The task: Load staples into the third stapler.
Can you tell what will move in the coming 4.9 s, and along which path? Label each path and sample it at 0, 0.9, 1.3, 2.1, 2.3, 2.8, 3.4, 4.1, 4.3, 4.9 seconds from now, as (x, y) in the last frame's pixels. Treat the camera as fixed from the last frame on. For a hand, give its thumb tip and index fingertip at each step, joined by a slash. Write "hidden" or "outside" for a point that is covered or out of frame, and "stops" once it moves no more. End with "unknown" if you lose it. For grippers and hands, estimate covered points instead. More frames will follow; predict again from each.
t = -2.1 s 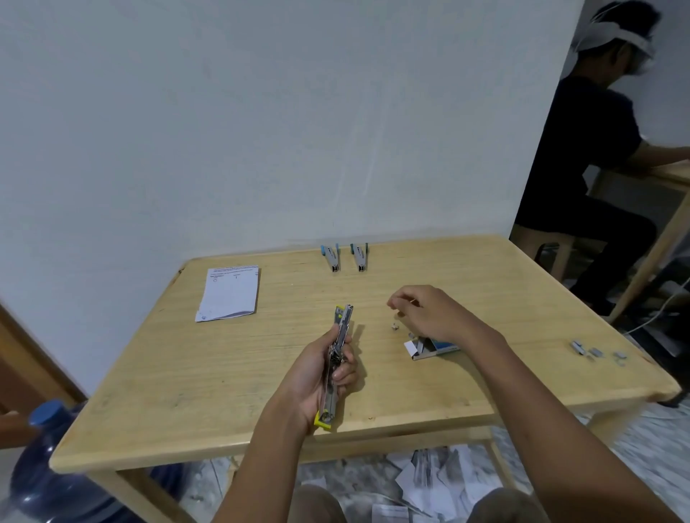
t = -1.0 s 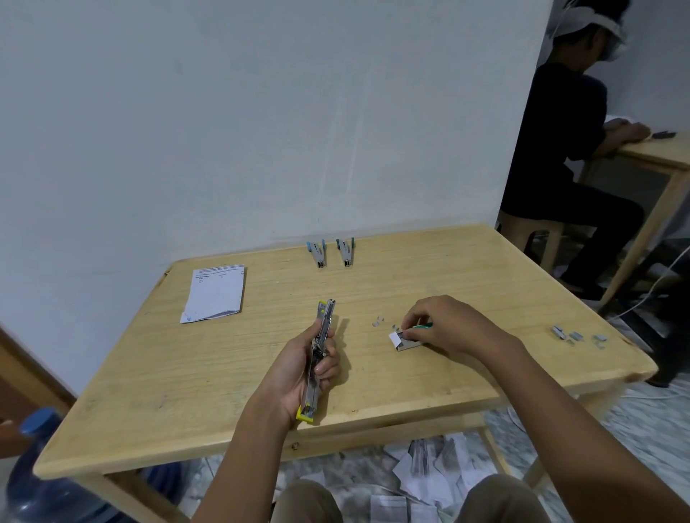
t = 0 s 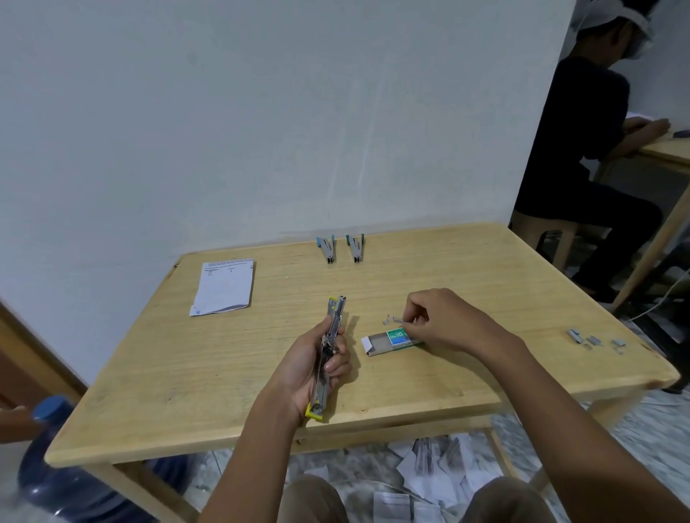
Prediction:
green and blue staple box: (392, 340) (433, 338) stops
strip of staples: hidden (413, 311) (348, 315) (336, 317) (337, 318) (336, 317) (337, 314) (336, 307) (336, 303) hidden
right hand: (408, 324)/(407, 326) (418, 316)/(412, 312) (354, 316)/(353, 316) (337, 320)/(332, 315) (341, 320)/(335, 317) (337, 318)/(338, 306) (342, 325)/(337, 327) (348, 313)/(341, 297) (348, 309)/(342, 300) (337, 328)/(336, 325)

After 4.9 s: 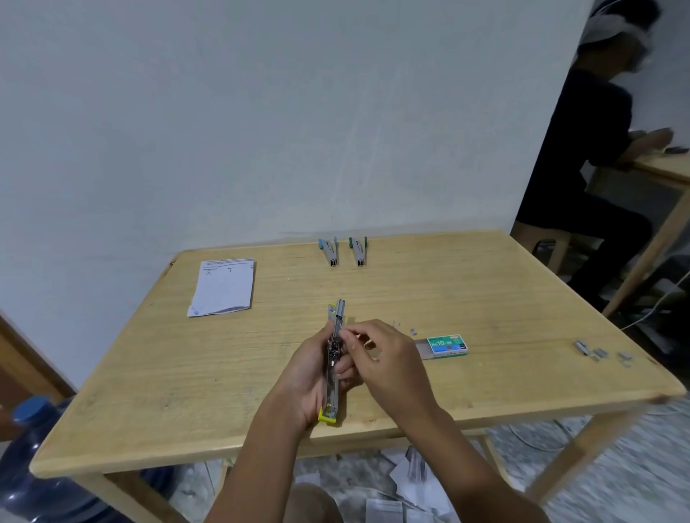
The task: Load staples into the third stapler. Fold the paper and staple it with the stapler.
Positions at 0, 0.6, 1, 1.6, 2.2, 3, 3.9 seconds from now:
yellow-tipped metal stapler: (333, 361) (333, 360) (335, 361) (336, 358) (362, 343) (359, 317) (350, 292)
white printed paper: (223, 287) (223, 287) (223, 287) (223, 287) (223, 287) (225, 284) (283, 297)
left hand: (338, 317)/(361, 343) (335, 318)/(359, 334) (339, 320)/(364, 328) (325, 319)/(342, 333) (355, 340)/(386, 354) (229, 287)/(198, 301) (260, 310)/(265, 308)
right hand: (345, 333)/(343, 331) (340, 323)/(337, 317) (338, 323)/(337, 318) (329, 430)/(323, 370) (369, 303)/(345, 324) (335, 274)/(333, 298) (319, 285)/(321, 288)

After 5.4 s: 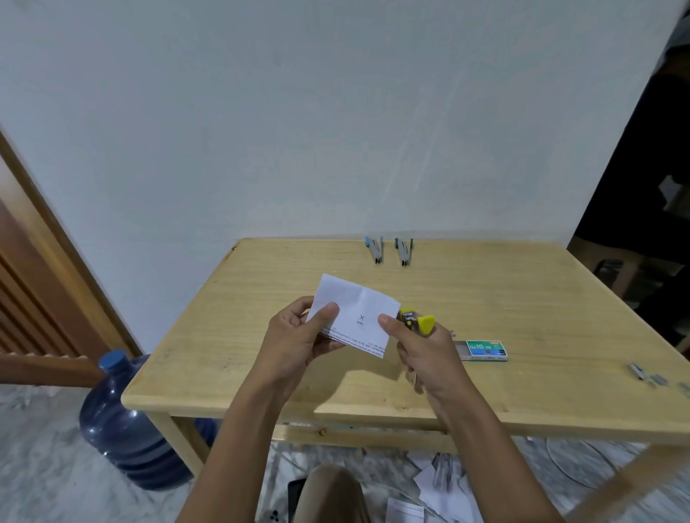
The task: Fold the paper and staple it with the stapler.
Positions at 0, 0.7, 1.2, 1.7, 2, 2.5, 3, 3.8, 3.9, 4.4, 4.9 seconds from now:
yellow-tipped metal stapler: (417, 329) (411, 328) (391, 341) (377, 348) (382, 362) (405, 353) (368, 367) (362, 368) (365, 364) (373, 362) (378, 361)
white printed paper: (354, 315) (351, 307) (337, 307) (333, 315) (335, 318) (347, 318) (339, 287) (327, 298) (330, 299) (337, 298) (347, 295)
left hand: (336, 307)/(336, 304) (363, 323)/(364, 316) (356, 320)/(353, 314) (356, 326)/(350, 315) (361, 326)/(355, 317) (331, 326)/(336, 327) (339, 307)/(350, 319) (352, 325)/(362, 333) (354, 322)/(362, 330) (337, 315)/(344, 323) (341, 311)/(350, 323)
right hand: (382, 316)/(387, 329) (375, 317)/(387, 335) (364, 339)/(369, 328) (354, 341)/(362, 327) (358, 337)/(361, 329) (379, 321)/(376, 322) (344, 346)/(346, 340) (337, 340)/(337, 328) (341, 336)/(340, 326) (345, 329)/(348, 332) (352, 329)/(350, 330)

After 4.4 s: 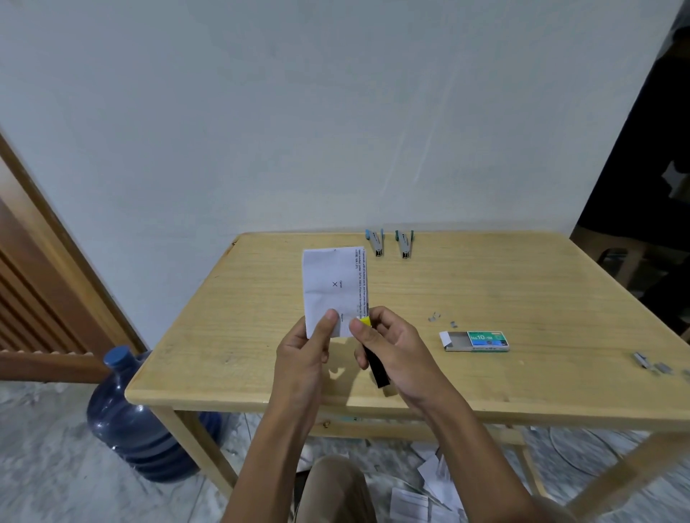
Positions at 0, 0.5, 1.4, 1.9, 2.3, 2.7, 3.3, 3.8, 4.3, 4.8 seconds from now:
white printed paper: (335, 290) (345, 287) (358, 279) (360, 275) (361, 274) (345, 277) (348, 278) (362, 276) (367, 269) (357, 277)
left hand: (336, 308)/(344, 316) (340, 304)/(349, 315) (354, 322)/(360, 317) (376, 329)/(377, 335) (376, 325)/(378, 334) (340, 294)/(345, 314) (347, 298)/(358, 304) (362, 306)/(364, 306) (386, 336)/(381, 335) (350, 301)/(355, 312)
right hand: (344, 322)/(348, 324) (352, 322)/(350, 323) (359, 307)/(354, 316) (359, 302)/(350, 305) (361, 300)/(351, 306) (374, 305)/(349, 314) (361, 316)/(348, 324) (366, 309)/(349, 309) (370, 296)/(368, 311) (361, 306)/(344, 315)

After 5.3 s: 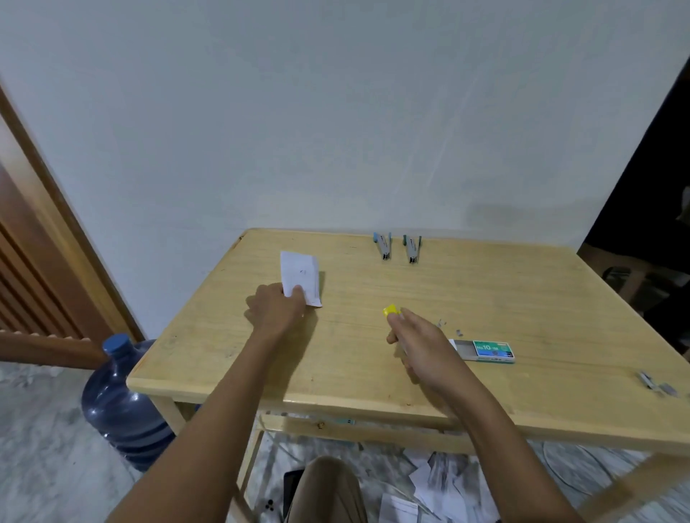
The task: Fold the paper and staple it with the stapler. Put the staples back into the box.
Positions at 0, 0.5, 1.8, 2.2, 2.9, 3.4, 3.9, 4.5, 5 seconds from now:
yellow-tipped metal stapler: (396, 326) (362, 284) (355, 244) stops
white printed paper: (301, 278) (298, 280) (285, 247) (284, 238) stops
left hand: (300, 285)/(297, 307) (295, 288)/(293, 288) (300, 262)/(290, 257) (294, 252)/(292, 254) (392, 310)/(387, 298) (469, 361)/(450, 324) (466, 346)/(464, 335) (474, 344)/(479, 344) (468, 324)/(470, 312)
right hand: (389, 309)/(390, 333) (354, 280)/(372, 290) (358, 257)/(360, 243) (361, 253)/(362, 245) (412, 293)/(407, 285) (500, 358)/(505, 326) (496, 353)/(494, 333) stops

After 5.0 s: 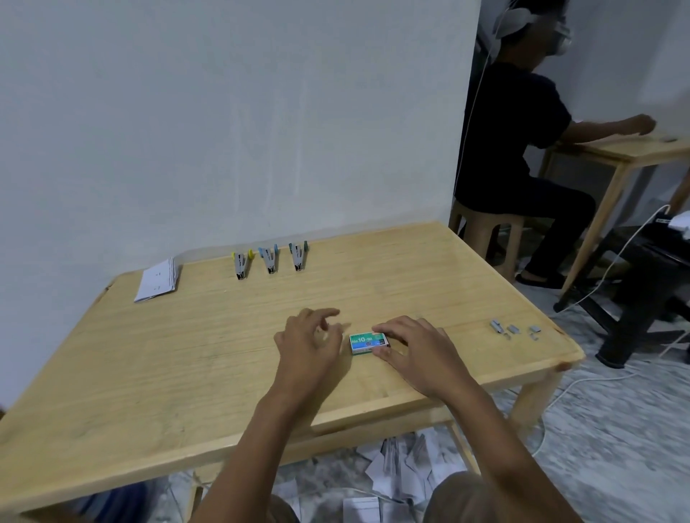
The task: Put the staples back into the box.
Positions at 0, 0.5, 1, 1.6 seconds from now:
green and blue staple box: (369, 342) (374, 339) (363, 350) (350, 350)
left hand: (340, 323)/(343, 310) (346, 337)/(354, 329) (317, 371)/(334, 365) (329, 366)/(337, 341)
right hand: (373, 343)/(372, 321) (381, 338)/(378, 318) (367, 350)/(359, 327) (358, 350)/(356, 330)

